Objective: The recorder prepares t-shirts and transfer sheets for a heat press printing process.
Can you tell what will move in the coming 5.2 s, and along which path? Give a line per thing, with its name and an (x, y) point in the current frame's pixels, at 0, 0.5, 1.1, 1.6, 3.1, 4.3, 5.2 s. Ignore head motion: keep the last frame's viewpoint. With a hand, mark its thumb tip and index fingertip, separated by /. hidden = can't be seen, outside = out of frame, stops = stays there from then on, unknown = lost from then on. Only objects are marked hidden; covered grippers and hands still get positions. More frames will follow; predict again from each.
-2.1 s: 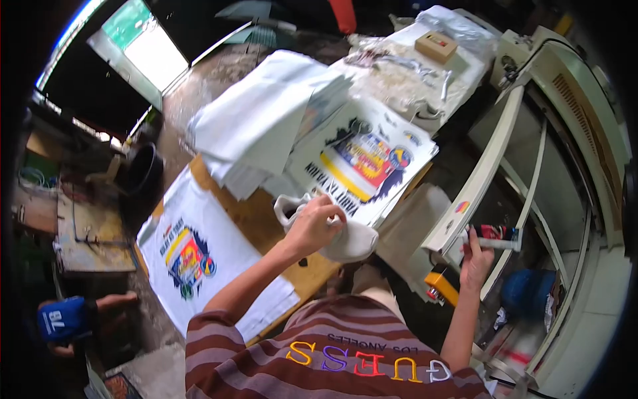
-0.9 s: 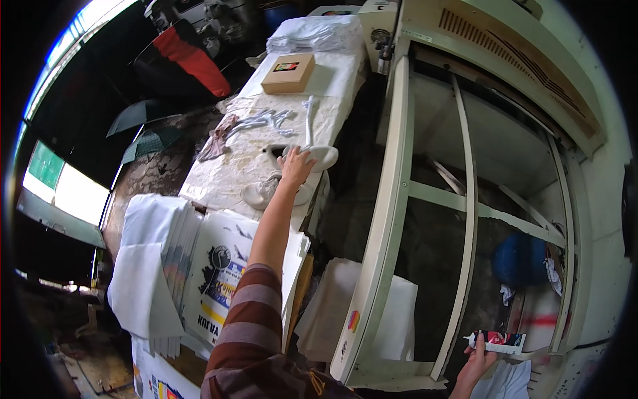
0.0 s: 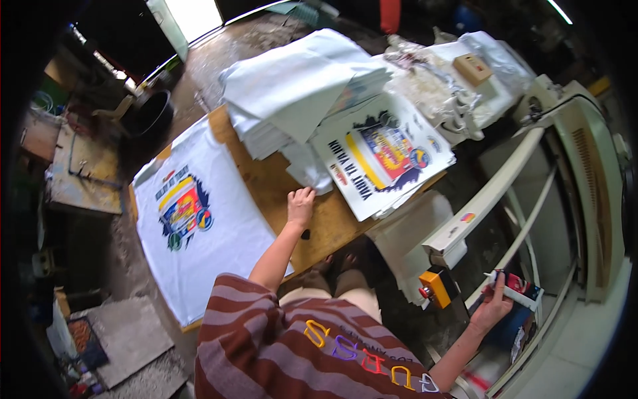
red and black glue tube: (517, 288) (490, 315) (322, 390) (217, 379) (322, 224) stops
left hand: (312, 199)/(315, 193) (323, 211)/(324, 209) (257, 346)/(268, 339) (202, 378)/(199, 377) (308, 247)/(308, 252) (516, 260)/(513, 252) (552, 382)/(558, 368)
right hand: (503, 277)/(503, 274) (471, 294)/(475, 292) (292, 373)/(293, 369) (209, 377)/(210, 377) (366, 322)/(367, 317) (523, 390)/(525, 372) (527, 367)/(537, 359)

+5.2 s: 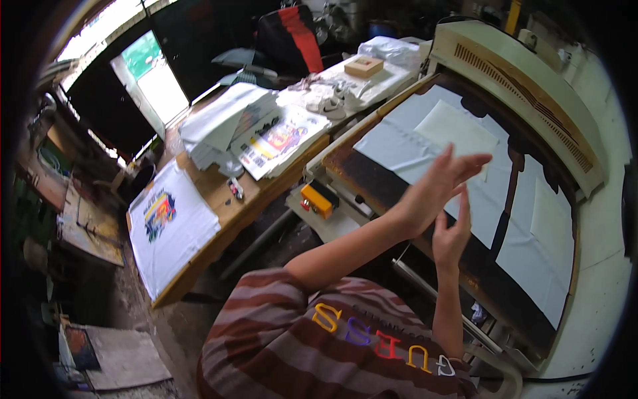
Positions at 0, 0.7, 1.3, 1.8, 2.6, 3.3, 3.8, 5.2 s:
white printed sleeveless shirt: (439, 150) (439, 150) (445, 155) (401, 177) (387, 171) stops
white printed sleeveless shirt: (538, 239) (538, 239) (543, 238) (504, 260) (490, 256) stops
white transfer sheet: (457, 130) (457, 130) (457, 130) (457, 130) (414, 160) (349, 158) (382, 197) (313, 328)
white transfer sheet: (551, 217) (551, 217) (551, 217) (551, 217) (506, 247) (400, 181) (386, 184) (313, 328)
left hand: (450, 146)/(483, 156) (358, 144)/(354, 139) (357, 148)/(355, 148) (296, 191)/(293, 191) (354, 152)/(350, 153) (333, 198)/(334, 202) (332, 210)/(333, 216) (267, 300)/(264, 296)
right hand: (447, 203)/(459, 188) (464, 240)/(472, 221) (500, 258)/(501, 257) (434, 280)/(434, 282) (465, 259)/(467, 257) (344, 215)/(343, 213) (364, 236)/(360, 243) (342, 356)/(343, 360)

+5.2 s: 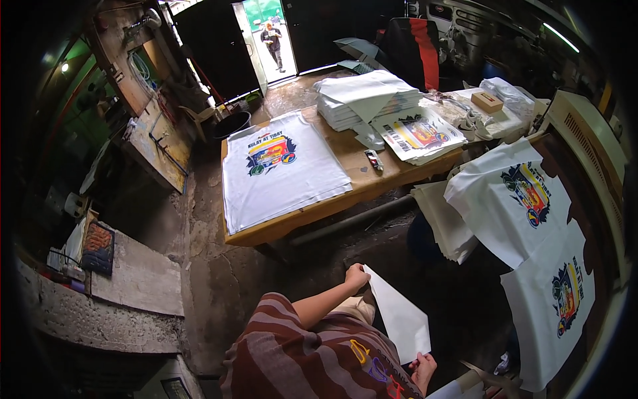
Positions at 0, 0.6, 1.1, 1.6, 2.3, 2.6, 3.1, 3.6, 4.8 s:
white transfer sheet: (401, 317) (401, 309) (419, 298) (415, 299) (434, 244) (428, 198) (427, 197) hidden hidden
white transfer sheet: (401, 317) (400, 310) (420, 298) (415, 299) (434, 244) (428, 198) (427, 197) hidden hidden
left hand: (368, 275)/(365, 270) (354, 269)/(354, 268) (367, 262)/(365, 259) (379, 257)/(379, 254) (416, 199)/(415, 199) (425, 191)/(423, 188) (407, 205)/(402, 202) (440, 270)/(431, 276) (496, 295)/(492, 286)
right hand: (421, 352)/(420, 356) (424, 343)/(422, 347) (431, 343)/(431, 349) (430, 343)/(429, 346) (461, 270)/(461, 272) (464, 261)/(461, 265) (400, 328)/(399, 330) (447, 317)/(444, 319) (510, 398)/(510, 394)

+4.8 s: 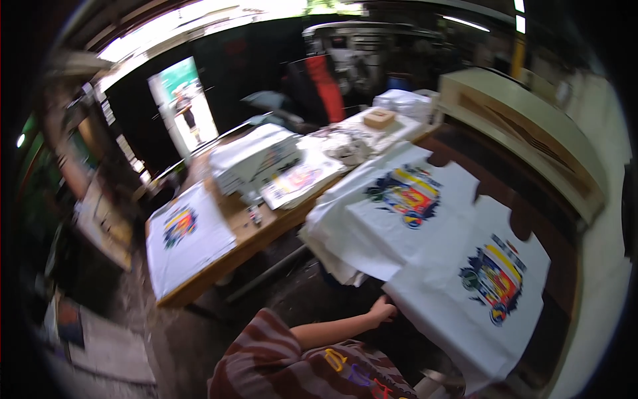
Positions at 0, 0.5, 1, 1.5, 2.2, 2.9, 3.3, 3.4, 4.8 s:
white printed sleeveless shirt: (389, 209) (389, 209) (389, 209) (389, 209) (389, 209) (394, 221) (394, 217) (400, 218) (365, 248)
white printed sleeveless shirt: (478, 289) (479, 295) (505, 178) (406, 215) (412, 165) (398, 217) (396, 213) (401, 215) (365, 246)
left hand: (398, 308)/(394, 299) (382, 301)/(382, 304) (382, 107)/(391, 107) (310, 211)/(312, 215) (308, 143)/(315, 144) (314, 230)/(319, 233) (321, 235)/(325, 239) (324, 236)/(329, 240) (278, 287)/(279, 290)
right hand: (478, 395)/(477, 392) outside (588, 313)/(591, 300) (462, 295)/(460, 293) (495, 254)/(493, 251) (436, 306)/(436, 307) (444, 304)/(444, 304) (440, 312)/(441, 310) (414, 347)/(421, 341)

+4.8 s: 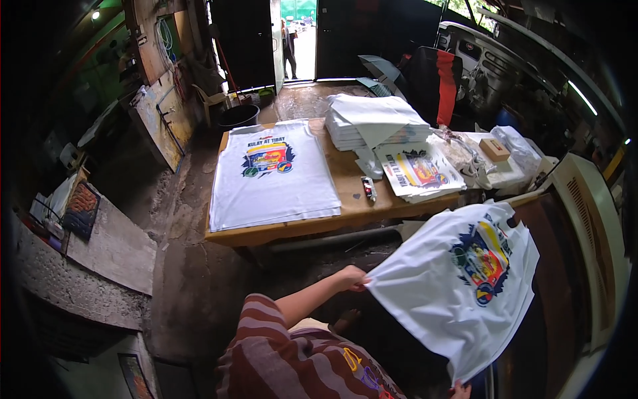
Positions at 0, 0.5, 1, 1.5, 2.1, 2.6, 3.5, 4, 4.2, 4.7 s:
red and black glue tube: (369, 189) (369, 189) (369, 189) (369, 189) (369, 189) (371, 189) (375, 189) (304, 166) (192, 195) (136, 215)
white printed sleeveless shirt: (464, 279) (343, 333) (244, 283) (205, 222) (254, 107) (271, 138) (279, 184) hidden hidden hidden
white printed sleeveless shirt: (467, 279) (347, 331) (254, 283) (212, 226) (255, 107) (271, 137) (273, 173) stops
left hand: (372, 280)/(370, 282) (255, 265)/(261, 269) (138, 216)/(142, 217) (104, 198)/(109, 197) (157, 79)/(162, 77) (188, 157)/(190, 155) (203, 239)/(206, 242) (193, 233)/(196, 235) (182, 214)/(188, 212) (141, 219)/(147, 218)
right hand: (456, 385)/(461, 382) (447, 384)/(448, 383) (433, 288)/(435, 280) (407, 183)/(410, 173) (353, 42)/(353, 39) (350, 142)/(349, 142) (375, 202)/(385, 200) (305, 182)/(313, 181) (207, 209)/(212, 203) (152, 228)/(153, 229)

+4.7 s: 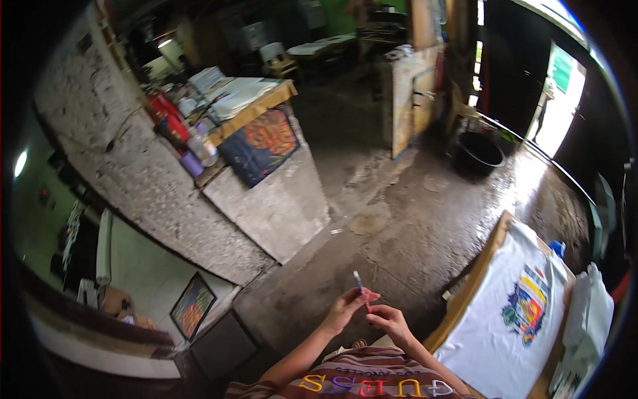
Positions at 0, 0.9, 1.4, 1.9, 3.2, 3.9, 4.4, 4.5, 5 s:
red and black glue tube: (362, 291) (434, 177) (470, 144) (500, 145) (502, 137) (510, 111) (518, 119) (517, 117) (512, 120)
left hand: (364, 297)/(370, 294) (432, 179)/(435, 184) (467, 147)/(470, 151) (500, 146)/(499, 150) (502, 145)/(498, 146) (505, 109)/(506, 112) (518, 125)/(516, 123) (516, 123)/(514, 121) (509, 112)/(507, 109)
right hand: (370, 317)/(367, 310) (430, 195)/(432, 196) (467, 161)/(468, 164) (517, 152)/(519, 153) (528, 176)/(528, 180) (564, 160)/(562, 163) (516, 124)/(516, 126) stops

